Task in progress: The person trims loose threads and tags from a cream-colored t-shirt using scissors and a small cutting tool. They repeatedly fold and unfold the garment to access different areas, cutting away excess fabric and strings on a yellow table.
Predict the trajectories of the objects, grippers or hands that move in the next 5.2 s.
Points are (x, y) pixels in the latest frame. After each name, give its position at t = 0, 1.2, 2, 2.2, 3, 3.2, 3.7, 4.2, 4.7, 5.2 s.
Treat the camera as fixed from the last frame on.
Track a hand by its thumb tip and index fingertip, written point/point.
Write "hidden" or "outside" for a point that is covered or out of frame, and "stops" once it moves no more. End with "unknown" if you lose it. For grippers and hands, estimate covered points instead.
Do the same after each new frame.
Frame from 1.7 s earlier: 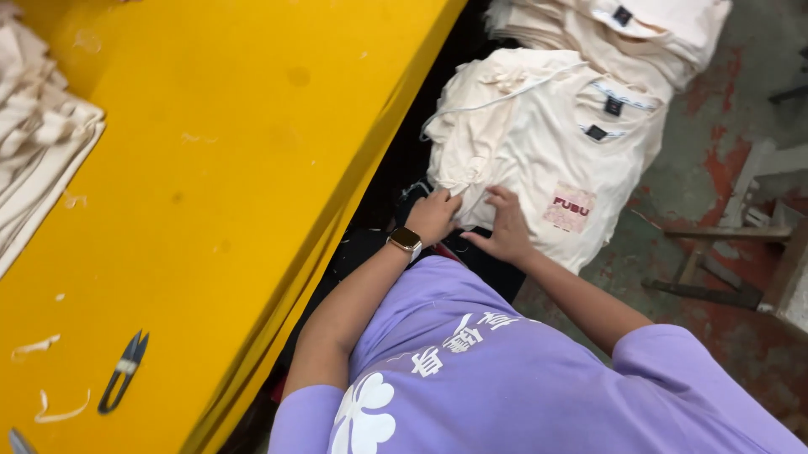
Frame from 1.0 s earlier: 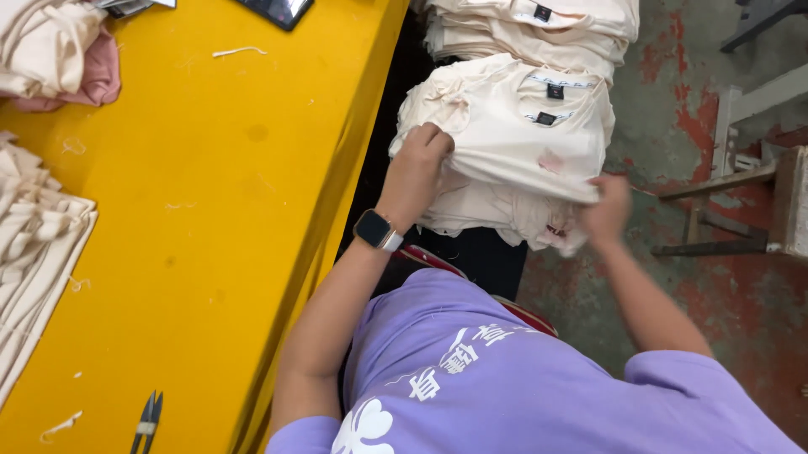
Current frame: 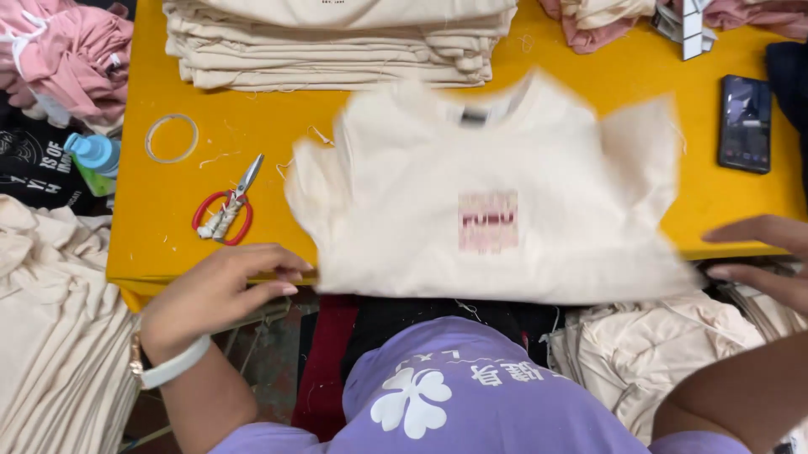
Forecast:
cream FUBU t-shirt: (486, 202) (453, 177) (463, 191) (469, 193) (478, 197) (479, 196) (476, 197) (476, 199) (478, 203) (484, 203)
left hand: (293, 276)/(303, 266) (351, 151)/(360, 133) (351, 113)/(345, 99) (396, 115)/(400, 108) (423, 232)/(412, 205) (434, 232)/(414, 206) (387, 196)/(388, 190) (413, 216)/(411, 196) (383, 167)/(382, 152) (382, 154)/(385, 144)
right hand: (708, 261)/(700, 234) (441, 170)/(477, 103) (524, 114)/(522, 90) (545, 120)/(545, 109) (557, 226)/(559, 223) (540, 224)/(551, 207) (561, 190)/(573, 186) (588, 172)/(589, 159) (597, 168)/(593, 166) (613, 175)/(610, 171)

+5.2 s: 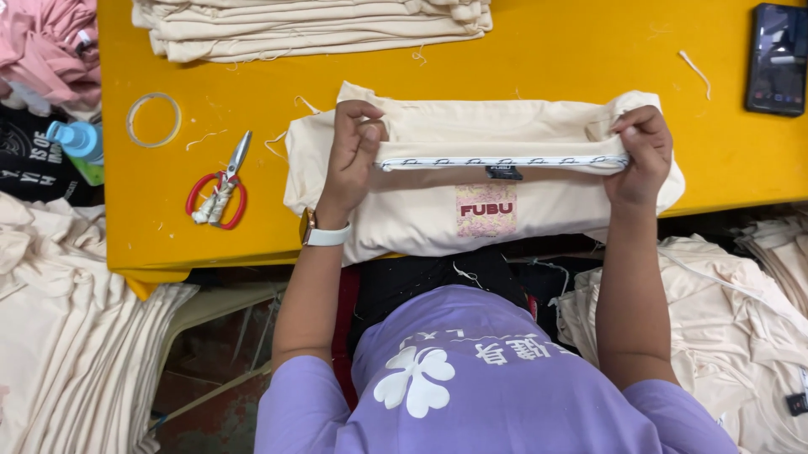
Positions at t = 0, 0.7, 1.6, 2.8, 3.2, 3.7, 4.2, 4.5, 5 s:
black thread snips: hidden (308, 180) (532, 117) (519, 150) (507, 147) (522, 177) (521, 172) (502, 164) (492, 163)
left hand: (372, 129)/(376, 117) (401, 212)/(394, 202) (530, 143)/(527, 118) (533, 170)/(533, 164) (528, 163)/(525, 154) (528, 184)/(519, 166) (529, 183)/(520, 166) (517, 180)/(511, 171) (511, 174)/(508, 154)
right hand: (625, 133)/(622, 128) (570, 133)/(565, 125) (547, 154)/(557, 149) (526, 187)/(538, 182) (528, 192)/(538, 186) (525, 192)/(535, 186) (524, 192)/(536, 184) (524, 191)/(535, 167) (530, 171)/(533, 163)

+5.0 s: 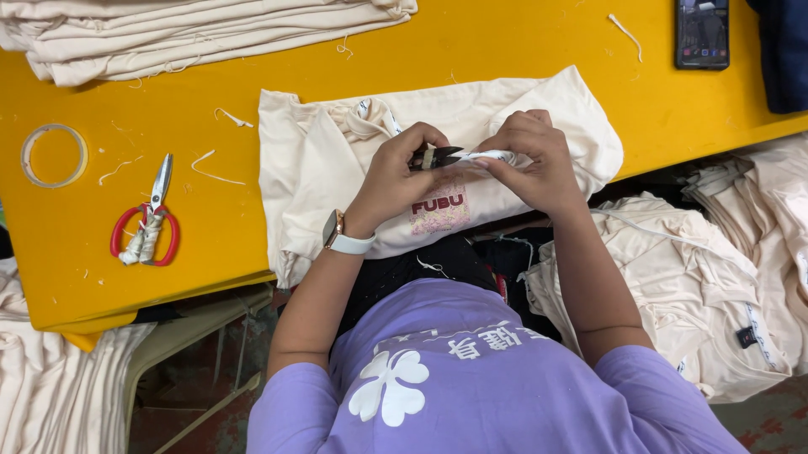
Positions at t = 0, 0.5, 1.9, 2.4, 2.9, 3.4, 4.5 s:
black thread snips: (432, 158) (438, 162) (446, 158) (427, 151) (423, 149) (446, 149) (436, 153)
left hand: (454, 165)/(448, 145) (442, 158)/(452, 151) (453, 164)/(439, 148) (448, 165)/(442, 151) (452, 161)/(444, 147) (464, 163)/(467, 149) (453, 166)/(446, 150)

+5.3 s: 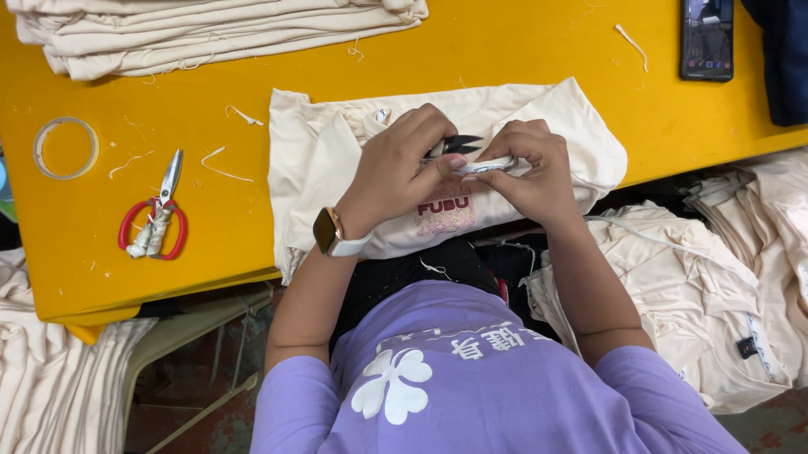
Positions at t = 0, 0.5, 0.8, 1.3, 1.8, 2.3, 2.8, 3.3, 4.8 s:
cream FUBU t-shirt: (442, 174) (442, 168) (439, 172) (433, 173) (431, 172) (444, 174) (461, 161) (449, 170) (450, 161)
black thread snips: (452, 146) (425, 129) (408, 118) (411, 95) (475, 172) (433, 161) (426, 143) (392, 147) (331, 201)
left hand: (469, 161)/(459, 145) (475, 195)/(486, 197) (416, 111)/(410, 110) (435, 80)/(417, 90) (481, 169)/(492, 154) (468, 157)/(478, 153) (447, 128)/(458, 124) (417, 164)/(387, 148) (344, 187)/(343, 190)
right hand: (465, 174)/(482, 168) (515, 101)/(519, 98) (506, 155)/(500, 148) (520, 152)/(474, 161) (474, 193)/(480, 168) (454, 197)/(450, 169) (472, 181)/(454, 159) (513, 141)/(535, 140) (389, 159)/(381, 125)

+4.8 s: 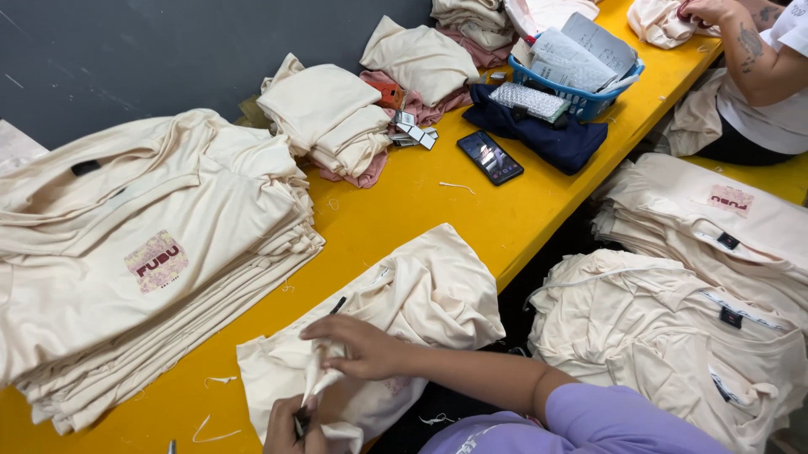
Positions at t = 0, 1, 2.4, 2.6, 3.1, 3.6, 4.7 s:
cream FUBU t-shirt: (372, 334) (388, 340) (379, 339) (395, 337) (385, 331) (388, 324) (374, 317)
black thread snips: (303, 417) (285, 361) (347, 417) (277, 400) (240, 388) (238, 390) (187, 409)
left hand: (308, 399)/(310, 402) (316, 356)/(299, 351) (346, 416)/(345, 387) (298, 384)/(273, 383) (251, 379)/(241, 372) (259, 384)/(242, 376) (196, 397)/(172, 406)
right hand: (323, 359)/(307, 341) (315, 354)/(315, 341) (325, 359)/(315, 353) (320, 356)/(304, 354) (328, 359)/(309, 362) (381, 312)/(378, 293) (437, 188)/(445, 189)

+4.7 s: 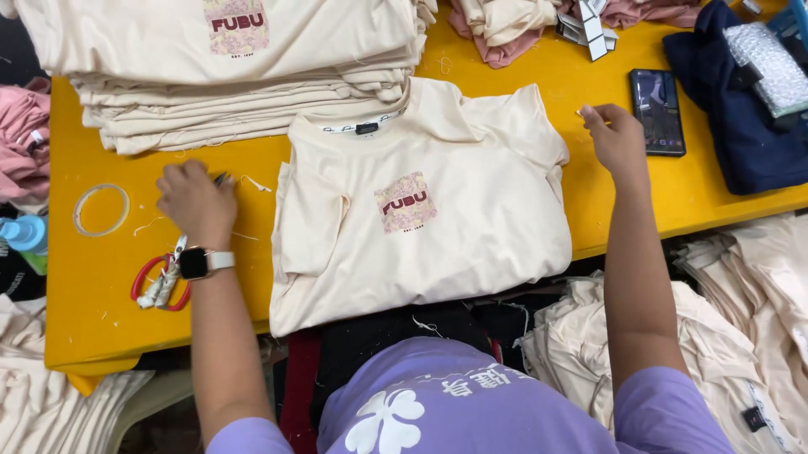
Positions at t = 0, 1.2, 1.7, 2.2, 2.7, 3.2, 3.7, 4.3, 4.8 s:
cream FUBU t-shirt: (423, 202) (433, 195) (421, 207) (424, 206) (421, 213) (421, 218) (418, 221) (422, 216) (412, 214)
black thread snips: (220, 182) (212, 198) stops
left hand: (232, 178)/(208, 173) (443, 142)/(447, 139) (375, 205)/(372, 177) (419, 215)/(426, 192) (380, 217)/(384, 205) (349, 233)/(352, 196) (374, 260)/(393, 242) (287, 262)/(292, 243) (180, 301)/(155, 293)
right hand: (580, 108)/(585, 114) (569, 123)/(552, 71) (475, 178)/(457, 158) (463, 229)/(474, 231) (523, 220)/(495, 206) (543, 222)/(518, 206) (546, 211)/(495, 191) (542, 213)/(530, 161) (432, 229)/(460, 192)

